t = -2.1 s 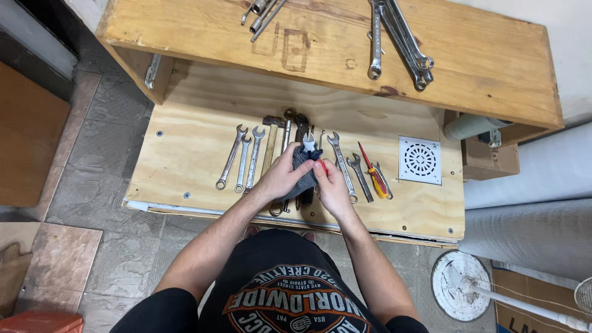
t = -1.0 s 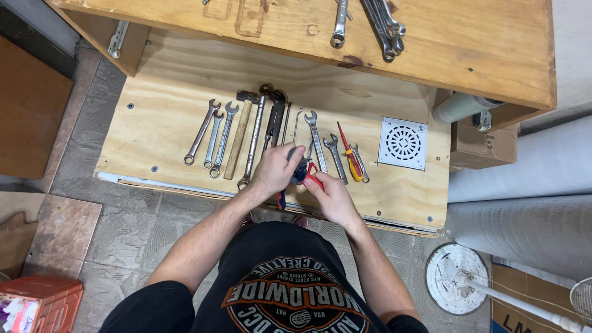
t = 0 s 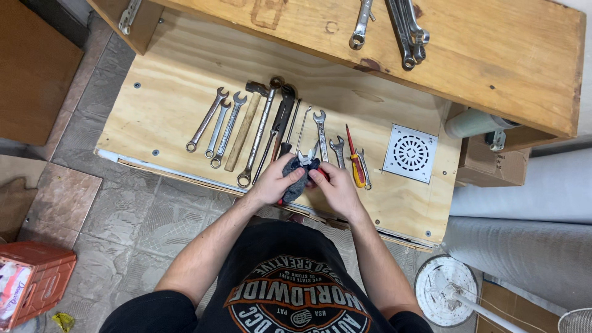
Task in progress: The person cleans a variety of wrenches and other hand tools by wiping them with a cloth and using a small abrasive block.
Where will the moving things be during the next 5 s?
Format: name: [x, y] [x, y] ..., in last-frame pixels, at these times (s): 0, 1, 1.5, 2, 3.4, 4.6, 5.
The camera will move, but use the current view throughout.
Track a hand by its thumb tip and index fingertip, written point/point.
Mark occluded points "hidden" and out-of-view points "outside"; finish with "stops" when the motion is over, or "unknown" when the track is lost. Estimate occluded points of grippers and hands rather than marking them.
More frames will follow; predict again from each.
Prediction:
dark grey cleaning cloth: [294, 180] [247, 170] [231, 143] [256, 172] [262, 149] [278, 132] [301, 133]
red and blue cutting pliers: [304, 172] [250, 150] [193, 132] [196, 97] [191, 104] stops
large silver combination wrench: [364, 17] [364, 17] [364, 17] [364, 17] [364, 17] [295, 89] [277, 103]
left hand: [307, 170]/[305, 167] [251, 152]/[251, 155] [205, 121]/[217, 123] [210, 115]/[189, 90] [260, 134]/[263, 134] [259, 115]/[285, 108] [288, 142]/[292, 144]
right hand: [308, 172]/[306, 171] [266, 147]/[259, 146] [225, 140]/[240, 138] [261, 157]/[265, 151] [329, 87]/[335, 84] [301, 129]/[293, 131] [285, 144]/[277, 146]

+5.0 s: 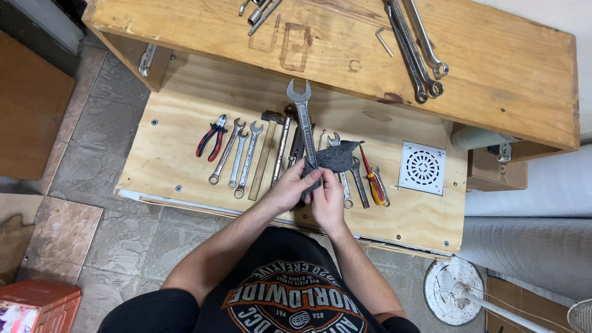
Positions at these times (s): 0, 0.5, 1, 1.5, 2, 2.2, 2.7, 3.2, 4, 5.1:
dark grey cleaning cloth: [330, 161] [318, 174] [293, 138] [311, 178] [281, 121] [283, 144] [281, 176] [296, 191] [282, 138] [341, 216]
large silver combination wrench: [306, 134] [301, 149] [294, 161] [295, 152] [282, 171] [289, 176] [327, 175] [307, 176] [305, 170] [391, 172]
left hand: [319, 171]/[321, 171] [318, 171]/[312, 176] [291, 126]/[288, 134] [319, 175]/[314, 177] [263, 122]/[267, 122] [282, 135]/[274, 136] [285, 164]/[279, 171] [305, 186]/[303, 179] [281, 137]/[274, 127] [349, 215]/[340, 208]
right hand: [316, 173]/[308, 175] [313, 185]/[306, 189] [309, 194]/[302, 195] [313, 189]/[306, 191] [303, 204]/[296, 207] [310, 208]/[308, 208] [366, 173]/[365, 169] [306, 177]/[305, 175] [329, 203]/[331, 200] [393, 193]/[397, 180]

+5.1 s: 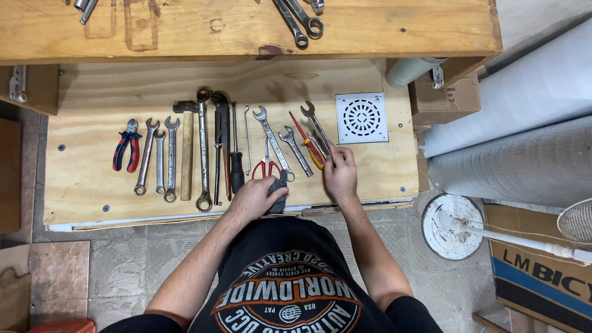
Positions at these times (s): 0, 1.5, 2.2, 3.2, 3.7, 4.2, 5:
dark grey cleaning cloth: [278, 194] [256, 167] [218, 185] [193, 178] [173, 142] stops
dark double-ended ring wrench: [287, 19] [287, 19] [287, 19] [263, 9] [205, 153] [207, 167] [204, 166]
left hand: [284, 192]/[276, 187] [245, 174]/[251, 172] [196, 170]/[199, 172] [193, 182]/[189, 169] [160, 154]/[160, 110] [149, 130]/[166, 103] [165, 132]/[165, 124]
right hand: [330, 156]/[329, 142] [269, 162]/[265, 152] [234, 174]/[236, 170] [301, 35]/[289, 44] [247, 173]/[246, 178] [245, 184]/[242, 191] [241, 185]/[241, 195]

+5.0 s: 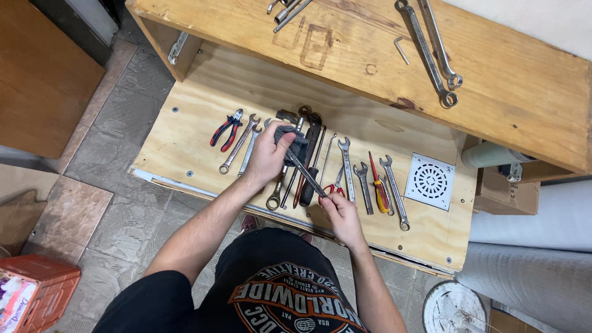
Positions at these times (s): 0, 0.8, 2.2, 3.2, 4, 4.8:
dark grey cleaning cloth: [292, 143] [313, 159] [326, 177] [315, 171] [273, 140] [326, 195]
dark double-ended ring wrench: [304, 171] [313, 173] [350, 191] [351, 198] [318, 182] [419, 184]
left hand: [293, 132]/[291, 126] [322, 158]/[316, 161] [323, 176]/[317, 163] [313, 172]/[308, 155] [275, 129]/[270, 133] [332, 184]/[324, 186]
right hand: [323, 198]/[318, 207] [326, 186]/[322, 180] [374, 214]/[387, 209] [381, 229]/[392, 224] [343, 217]/[339, 216] [407, 199]/[399, 189]

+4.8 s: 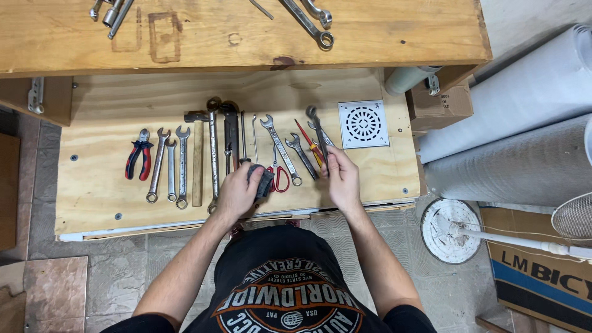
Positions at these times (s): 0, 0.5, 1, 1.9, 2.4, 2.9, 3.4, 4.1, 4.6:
dark grey cleaning cloth: [261, 181] [265, 188] [265, 186] [216, 197] [196, 197] [206, 178] [197, 146] [204, 164] [183, 141]
dark double-ended ring wrench: [321, 141] [339, 140] [339, 142] [329, 155] stops
long double-ended ring wrench: [302, 16] [302, 16] [302, 16] [302, 16] outside [288, 6] [219, 158] [252, 165] [227, 176]
left hand: [260, 169]/[257, 173] [262, 175]/[261, 181] [260, 171]/[261, 178] [197, 176]/[215, 179] [172, 176]/[196, 175] [196, 173]/[205, 166] [167, 146]/[187, 134] [206, 159]/[208, 137] [168, 127]/[173, 149]
right hand: [332, 155]/[323, 149] [345, 151]/[343, 140] [344, 152]/[340, 142] [281, 128]/[275, 123] [303, 43]/[327, 27] [307, 41]/[320, 49] [266, 174]/[262, 181] [301, 169]/[299, 175] [265, 202]/[266, 207]

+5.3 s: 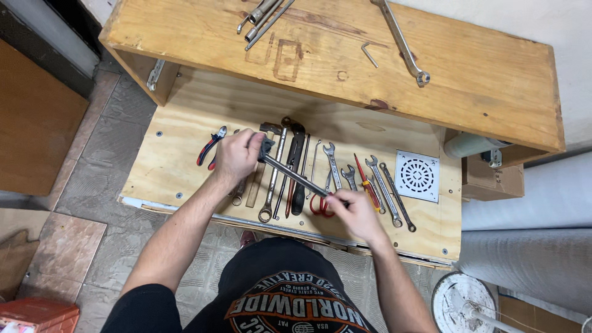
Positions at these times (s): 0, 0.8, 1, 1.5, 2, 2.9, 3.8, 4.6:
dark grey cleaning cloth: [265, 148] [265, 133] [279, 139] [292, 142] [329, 181] [304, 165] [306, 173] [268, 123]
long double-ended ring wrench: [296, 176] [302, 172] [299, 156] [296, 169] [288, 150] [312, 170] [305, 169] [305, 169]
left hand: [262, 137]/[252, 148] [244, 124]/[260, 121] [250, 122]/[269, 110] [312, 145]/[303, 151] [328, 171]/[319, 169] [301, 166]/[296, 154] [307, 163]/[301, 161] [278, 120]/[268, 122]
right hand: [329, 199]/[330, 209] [334, 199]/[332, 212] [329, 193]/[323, 210] [306, 197]/[303, 191] [325, 204]/[335, 199] [357, 229]/[362, 228] [348, 223]/[355, 228] [362, 216]/[353, 225]

